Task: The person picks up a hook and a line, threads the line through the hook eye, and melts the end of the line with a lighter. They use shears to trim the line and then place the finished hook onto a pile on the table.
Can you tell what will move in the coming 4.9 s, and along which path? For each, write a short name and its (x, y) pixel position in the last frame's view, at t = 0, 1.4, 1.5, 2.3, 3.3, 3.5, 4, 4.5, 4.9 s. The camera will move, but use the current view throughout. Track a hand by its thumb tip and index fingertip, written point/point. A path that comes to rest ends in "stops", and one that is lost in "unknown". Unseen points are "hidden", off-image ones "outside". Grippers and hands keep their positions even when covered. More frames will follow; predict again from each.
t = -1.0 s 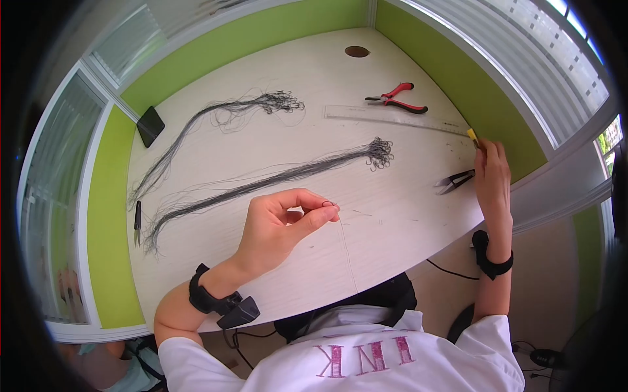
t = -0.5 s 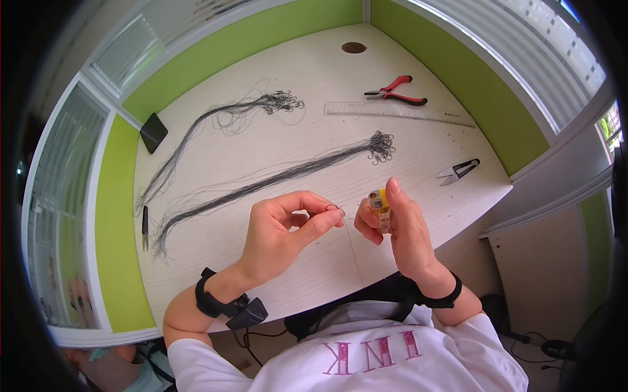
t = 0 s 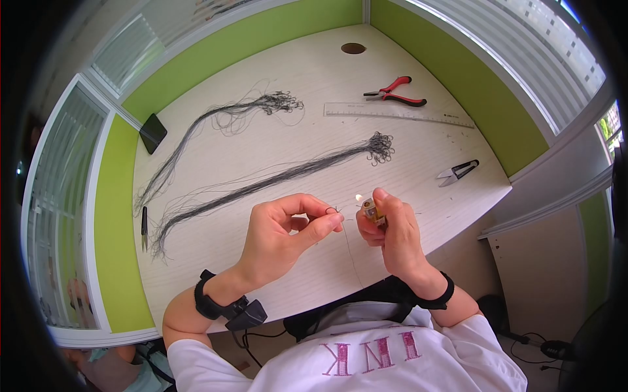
yellow lighter: (374, 213) (372, 218) (371, 220) (367, 221) (376, 201) (376, 199) (374, 205) (368, 210) (380, 211)
fishing hook with line: (334, 212) (339, 215) (339, 217) (339, 217) (344, 213) (345, 213) (347, 216) (340, 213) (350, 218)
left hand: (333, 220)/(335, 216) (333, 224)/(339, 223) (334, 225)/(340, 225) (335, 227)/(341, 223) (335, 223)/(343, 222) (338, 222)/(345, 226) (336, 220)/(344, 222) (332, 221)/(331, 214) (343, 224)/(345, 220)
right hand: (379, 188)/(382, 229) (358, 218)/(348, 209) (358, 219)/(348, 210) (357, 223)/(350, 211) (353, 214)/(352, 210) (354, 213)/(351, 206) (359, 216)/(355, 206) (353, 220)/(349, 210) (371, 219)/(368, 208)

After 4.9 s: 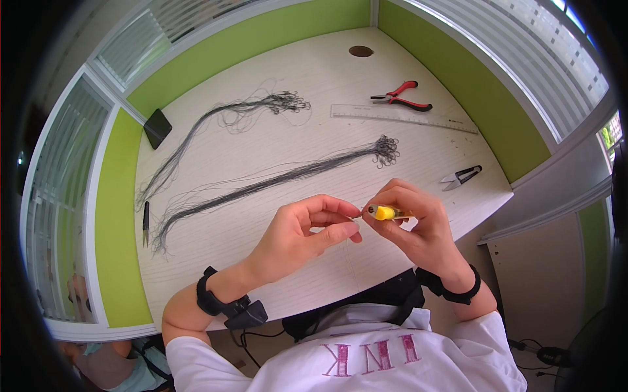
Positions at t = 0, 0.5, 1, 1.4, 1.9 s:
yellow lighter: (387, 213) (415, 125) (396, 129) (415, 124) (426, 204)
fishing hook with line: (357, 219) (401, 141) (386, 146) hidden hidden
left hand: (350, 225)/(352, 220) (197, 205)/(200, 210) (167, 203)/(167, 205) (163, 174)/(160, 168) (235, 96)/(235, 94)
right hand: (378, 220)/(375, 210) (409, 140)/(413, 146) (394, 145)/(396, 144) (408, 142)/(416, 148) (414, 211)/(417, 205)

